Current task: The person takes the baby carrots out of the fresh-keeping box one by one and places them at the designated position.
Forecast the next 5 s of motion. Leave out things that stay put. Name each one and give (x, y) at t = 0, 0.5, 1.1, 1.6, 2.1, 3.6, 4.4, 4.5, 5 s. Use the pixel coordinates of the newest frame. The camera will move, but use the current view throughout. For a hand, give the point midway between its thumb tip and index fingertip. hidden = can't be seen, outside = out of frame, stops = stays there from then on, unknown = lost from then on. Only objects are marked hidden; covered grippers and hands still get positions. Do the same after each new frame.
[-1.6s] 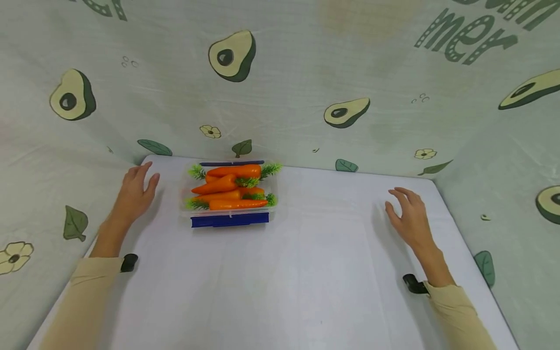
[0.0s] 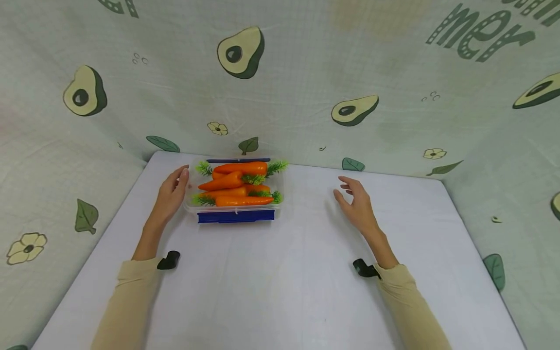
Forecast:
clear plastic box with blue latches: (237, 191) (237, 191) (243, 192) (249, 193) (252, 195) (269, 204) (278, 209) (280, 210) (283, 212)
orange carrot with green leaves: (248, 168) (248, 168) (255, 170) (260, 172) (264, 174) (282, 183) (291, 187) (292, 188) (295, 190)
orange carrot with green leaves: (227, 182) (226, 182) (233, 183) (238, 184) (242, 186) (258, 195) (267, 199) stops
orange carrot with green leaves: (239, 201) (239, 201) (245, 203) (249, 205) (253, 206) (269, 217) (280, 223) (281, 223) (284, 226)
left hand: (184, 169) (188, 170) (194, 170) (201, 170) (205, 172) (222, 181) (232, 186) (233, 186) (236, 189)
right hand: (340, 185) (326, 185) (305, 184) (298, 183) (301, 186) (320, 197) (331, 203) (333, 204) (337, 206)

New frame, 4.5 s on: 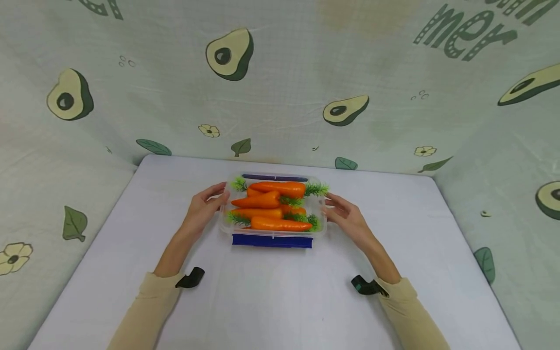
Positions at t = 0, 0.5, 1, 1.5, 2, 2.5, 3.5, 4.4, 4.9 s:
orange carrot with green leaves: (285, 189) (288, 191) (291, 195) (292, 194) (292, 194) (292, 194) (292, 193) (326, 175) (348, 180)
right hand: (327, 203) (331, 205) (335, 210) (337, 202) (329, 185) (309, 185) (296, 197) (331, 179) (354, 183)

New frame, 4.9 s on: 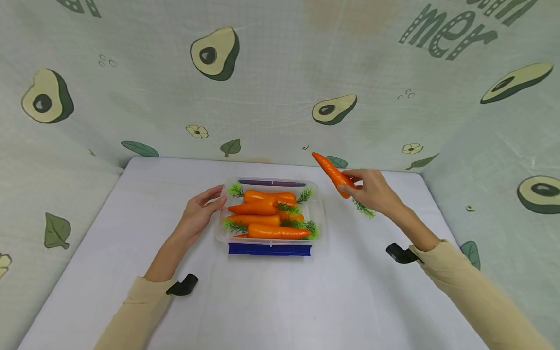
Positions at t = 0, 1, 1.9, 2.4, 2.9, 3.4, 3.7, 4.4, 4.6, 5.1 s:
orange carrot with green leaves: (338, 179) (340, 200) (334, 203) (332, 204) (331, 211) stops
right hand: (344, 182) (348, 203) (345, 205) (343, 203) (341, 206) (340, 201) (333, 195) (298, 193) (288, 196) (270, 201)

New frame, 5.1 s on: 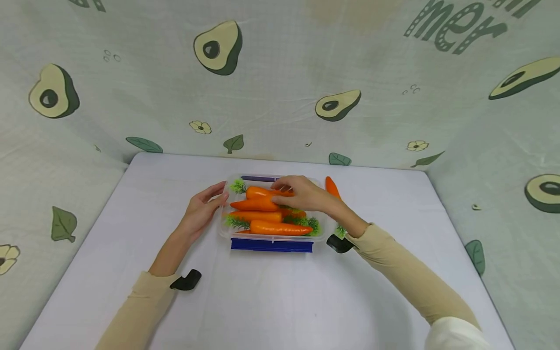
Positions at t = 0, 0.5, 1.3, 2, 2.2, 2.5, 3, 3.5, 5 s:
orange carrot with green leaves: (261, 204) (261, 203) (273, 204) (283, 204) (288, 198) (300, 186) (328, 174) (348, 178) (348, 195)
right hand: (273, 197) (266, 202) (282, 205) (290, 208) (295, 203) (308, 195) (335, 184) (354, 186) (356, 201)

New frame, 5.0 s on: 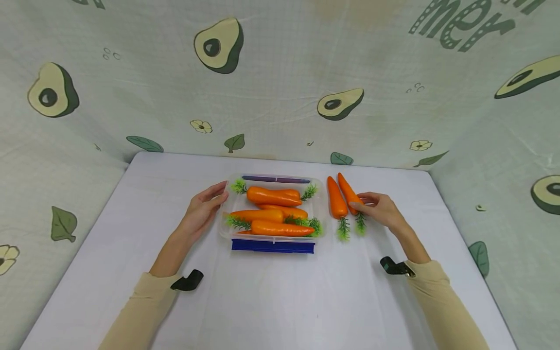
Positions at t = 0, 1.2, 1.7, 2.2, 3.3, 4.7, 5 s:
right hand: (358, 201) (354, 194) (338, 194) (311, 201) (270, 224) (271, 229) (277, 222)

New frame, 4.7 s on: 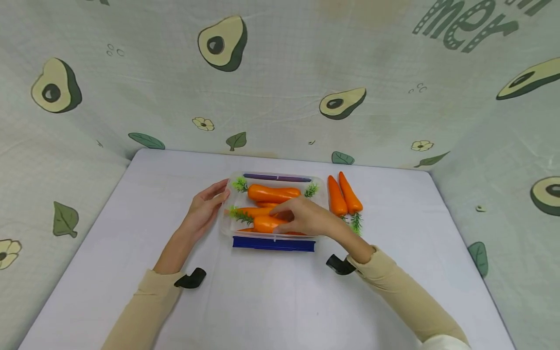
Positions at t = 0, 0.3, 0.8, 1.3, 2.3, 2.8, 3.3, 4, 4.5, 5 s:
orange carrot with green leaves: (278, 226) (285, 220) (299, 208) (320, 197) (360, 196) (375, 200) (373, 202) (369, 205) stops
right hand: (272, 227) (278, 220) (294, 205) (317, 192) (366, 188) (382, 191) (379, 194) (373, 199) (375, 199) (378, 198)

